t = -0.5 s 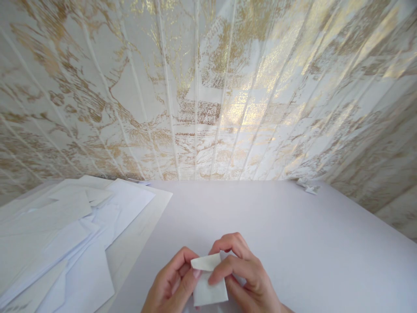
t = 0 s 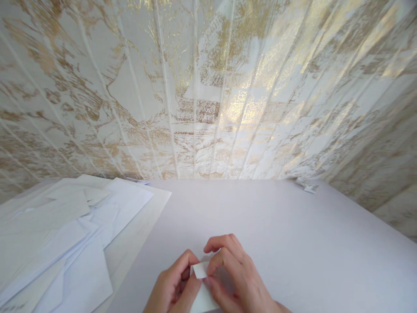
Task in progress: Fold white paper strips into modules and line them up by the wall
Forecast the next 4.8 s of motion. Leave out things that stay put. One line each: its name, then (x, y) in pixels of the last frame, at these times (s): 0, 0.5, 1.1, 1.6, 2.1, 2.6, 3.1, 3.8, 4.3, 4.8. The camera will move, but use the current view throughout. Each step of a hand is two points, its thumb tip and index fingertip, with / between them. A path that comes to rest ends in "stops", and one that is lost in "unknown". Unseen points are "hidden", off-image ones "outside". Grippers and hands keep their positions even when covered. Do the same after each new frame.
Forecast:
folded white paper piece: (203, 283) (207, 265) (210, 271) (207, 268) (208, 267) (208, 268) (208, 269) (209, 278) (204, 276) (206, 271)
right hand: (211, 275)/(209, 278) (209, 261)/(215, 269) (235, 274)/(210, 271) (220, 274)/(210, 274) (224, 259)/(222, 269) (218, 253)/(221, 260) (223, 254)/(213, 256) (225, 280)/(215, 264) (211, 289)/(213, 269) (225, 267)/(220, 284)

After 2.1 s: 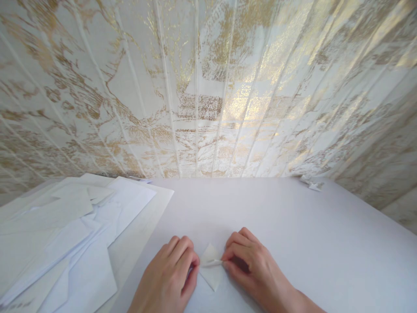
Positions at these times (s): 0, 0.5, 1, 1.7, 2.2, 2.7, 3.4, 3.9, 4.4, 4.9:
folded white paper piece: (212, 265) (211, 267) (212, 268) (213, 276) (208, 275) (209, 270) (220, 267) (213, 257) (208, 250) (208, 250)
left hand: (189, 262)/(194, 272) (194, 257)/(197, 262) (197, 258)/(209, 255) (196, 271)/(214, 254) (203, 268)/(201, 277) (192, 266)/(199, 277) (203, 270)/(211, 284) (201, 267)/(203, 274) (201, 251)/(200, 263) (197, 248)/(199, 257)
right hand: (228, 258)/(226, 268) (221, 251)/(225, 259) (227, 253)/(217, 255) (229, 279)/(218, 262) (215, 288)/(217, 268) (229, 266)/(225, 283) (232, 258)/(229, 272) (222, 265)/(222, 273) (218, 249)/(221, 256) (219, 248)/(221, 253)

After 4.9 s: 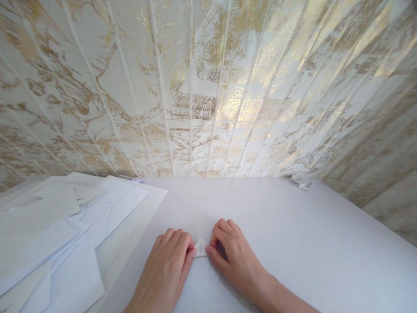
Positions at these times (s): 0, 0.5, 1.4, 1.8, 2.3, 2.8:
folded white paper piece: (201, 249) (198, 251) (202, 250) (201, 251) (202, 250) (195, 240)
left hand: (189, 247)/(191, 257) (199, 256)/(203, 245) (194, 254)/(203, 244) (186, 253)/(202, 248) (191, 252)/(202, 245) (196, 243)/(201, 234)
right hand: (211, 247)/(213, 252) (208, 243)/(211, 250) (208, 253)/(204, 253) (214, 254)/(202, 254) (208, 247)/(201, 251) (204, 248)/(199, 246)

